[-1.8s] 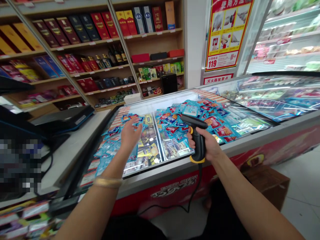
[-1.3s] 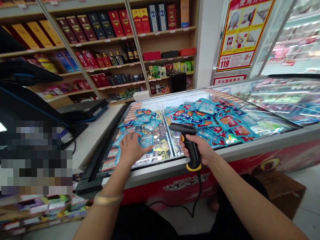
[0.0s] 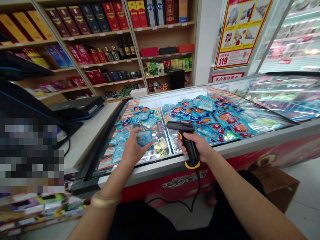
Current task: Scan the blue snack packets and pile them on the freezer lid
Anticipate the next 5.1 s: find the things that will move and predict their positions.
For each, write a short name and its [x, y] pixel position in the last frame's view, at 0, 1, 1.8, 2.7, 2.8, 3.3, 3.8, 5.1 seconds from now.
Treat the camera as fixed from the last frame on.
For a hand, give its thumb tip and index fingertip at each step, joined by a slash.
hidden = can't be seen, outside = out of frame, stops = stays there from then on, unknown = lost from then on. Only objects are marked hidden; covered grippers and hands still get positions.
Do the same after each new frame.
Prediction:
black and yellow barcode scanner: [189, 142] [185, 146] [214, 134] [214, 135] [213, 135] [188, 141] [185, 146] [226, 130]
blue snack packet: [144, 137] [149, 135] [176, 122] [192, 128] [192, 128] hidden hidden hidden
blue snack packet: hidden hidden [141, 139] [141, 139] [141, 139] [141, 138] [142, 136] [193, 117]
left hand: [150, 142]/[140, 130] [152, 140]/[152, 137] [178, 124]/[171, 119] [187, 130]/[178, 118] [180, 131]/[173, 118] [145, 140]/[135, 135] [143, 134]/[139, 131] [190, 119]/[183, 107]
right hand: [182, 134]/[180, 139] [177, 143]/[177, 147] [212, 126]/[206, 128] [212, 126]/[205, 129] [211, 126]/[204, 129] [183, 132]/[180, 137] [175, 141]/[175, 145] [222, 122]/[214, 126]

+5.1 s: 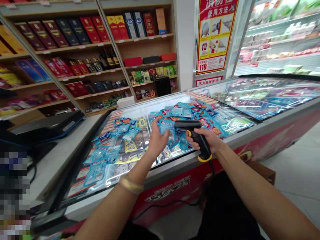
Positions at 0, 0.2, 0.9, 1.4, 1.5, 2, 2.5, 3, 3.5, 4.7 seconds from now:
black and yellow barcode scanner: [198, 137] [206, 129] [198, 122] [195, 126] [192, 128] [162, 155] [159, 161] [158, 161] [184, 146] [184, 136]
blue snack packet: [166, 128] [184, 124] [179, 132] [175, 138] [175, 138] [175, 138] [175, 138] [175, 138] hidden hidden
blue snack packet: [94, 174] [94, 174] [94, 174] [94, 174] [94, 174] [97, 171] [117, 155] [117, 156] [153, 139] [163, 134]
blue snack packet: hidden hidden hidden hidden hidden hidden hidden hidden [107, 157] [118, 144]
left hand: [168, 129]/[161, 117] [187, 131]/[179, 115] unknown
right hand: [193, 130]/[189, 134] [202, 122]/[197, 126] [194, 115]/[192, 119] [191, 119]/[189, 122] [187, 122]/[184, 125] [155, 148]/[154, 152] [148, 158]/[151, 160] [145, 159]/[152, 162] [177, 139]/[175, 141] [179, 130]/[177, 132]

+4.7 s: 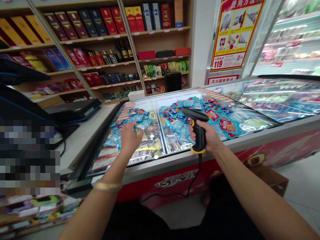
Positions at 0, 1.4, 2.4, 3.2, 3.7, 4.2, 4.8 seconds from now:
black and yellow barcode scanner: [198, 129] [171, 145] [215, 130] [175, 140] [170, 147] [169, 148] [197, 132]
blue snack packet: [135, 130] [141, 138] [197, 119] [193, 127] [193, 127] [193, 127] hidden
blue snack packet: [113, 139] [113, 139] [113, 139] [116, 137] [134, 133] [137, 132] [179, 124]
left hand: [142, 130]/[136, 122] [143, 141]/[137, 140] [188, 125]/[188, 115] [125, 138]/[113, 138] [138, 130]/[135, 130] [139, 131]/[136, 132] [161, 118]/[163, 114]
right hand: [195, 122]/[192, 125] [164, 137]/[164, 141] [214, 120]/[210, 124] [170, 132]/[168, 136] [160, 141]/[162, 145] [158, 142]/[163, 147] [193, 122]/[189, 127]

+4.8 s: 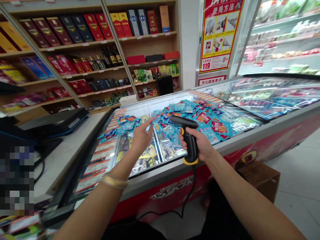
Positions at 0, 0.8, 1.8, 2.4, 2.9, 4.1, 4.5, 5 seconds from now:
black and yellow barcode scanner: [190, 138] [203, 133] [156, 130] [156, 132] [156, 134] [196, 108] [203, 110] [159, 119]
blue snack packet: hidden hidden [127, 128] [140, 134] [132, 129] [179, 107] [184, 108] hidden
left hand: [152, 125]/[154, 120] [168, 129]/[167, 117] [140, 137]/[132, 132] [142, 140]/[135, 133] [130, 126]/[128, 130] [165, 112]/[170, 103] [171, 115]/[179, 108] [133, 118]/[131, 113]
right hand: [185, 128]/[181, 133] [200, 123]/[197, 128] [150, 123]/[149, 127] [150, 124]/[150, 128] [149, 126]/[149, 130] [194, 99]/[192, 103] [201, 101]/[199, 106] [155, 110]/[155, 114]

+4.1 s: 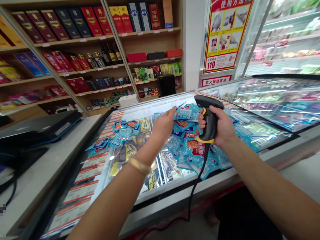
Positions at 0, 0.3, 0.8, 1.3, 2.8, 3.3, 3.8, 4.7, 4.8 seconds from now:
black and yellow barcode scanner: [210, 118] [218, 121] [162, 130] [160, 138] [156, 147] [153, 153] [152, 152] [214, 134] [213, 134]
blue snack packet: hidden hidden hidden [129, 130] [103, 137] [126, 140] [125, 140] [188, 122] [189, 127]
blue snack packet: hidden hidden hidden [124, 142] [121, 178] stops
left hand: [168, 119]/[175, 108] [176, 123]/[185, 114] [131, 124]/[130, 118] [132, 128]/[131, 126] [106, 137]/[112, 135] [133, 143]/[131, 145] [131, 142]/[130, 144] [193, 135]/[190, 121] [190, 134]/[187, 120]
right hand: [207, 106]/[204, 111] [216, 109]/[213, 114] [157, 118]/[157, 123] [154, 128]/[154, 133] [148, 137]/[149, 143] [143, 142]/[145, 150] [143, 141]/[144, 149] [211, 122]/[208, 126] [211, 122]/[208, 126]

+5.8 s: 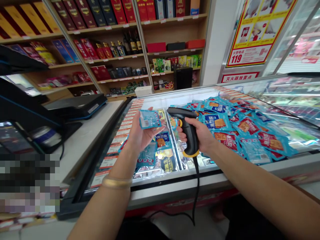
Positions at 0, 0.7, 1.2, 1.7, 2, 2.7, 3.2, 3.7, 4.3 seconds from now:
black and yellow barcode scanner: [189, 130] [186, 139] [185, 140] [184, 140] [198, 129] [254, 127] [241, 130] [210, 158] [209, 168]
blue and red snack packet: [150, 119] [152, 122] [152, 119] [152, 119] [162, 112] [222, 107] [214, 115] stops
blue snack packet: [147, 155] [147, 155] [147, 155] [147, 155] [147, 155] [147, 155] [158, 149] [168, 143] [164, 148]
left hand: [141, 109]/[154, 109] [147, 115]/[148, 111] [147, 113]/[150, 112] [150, 115]/[150, 112] [164, 112]/[161, 103] [219, 118]/[212, 102] [182, 127]/[175, 110] [167, 147]/[169, 137] [170, 148]/[163, 143]
right hand: [183, 119]/[181, 125] [178, 129]/[176, 134] [176, 130]/[175, 136] [176, 128]/[175, 134] [192, 117]/[189, 124] [252, 115]/[245, 119] [238, 117]/[231, 122] [205, 144]/[199, 149] [200, 159]/[195, 159]

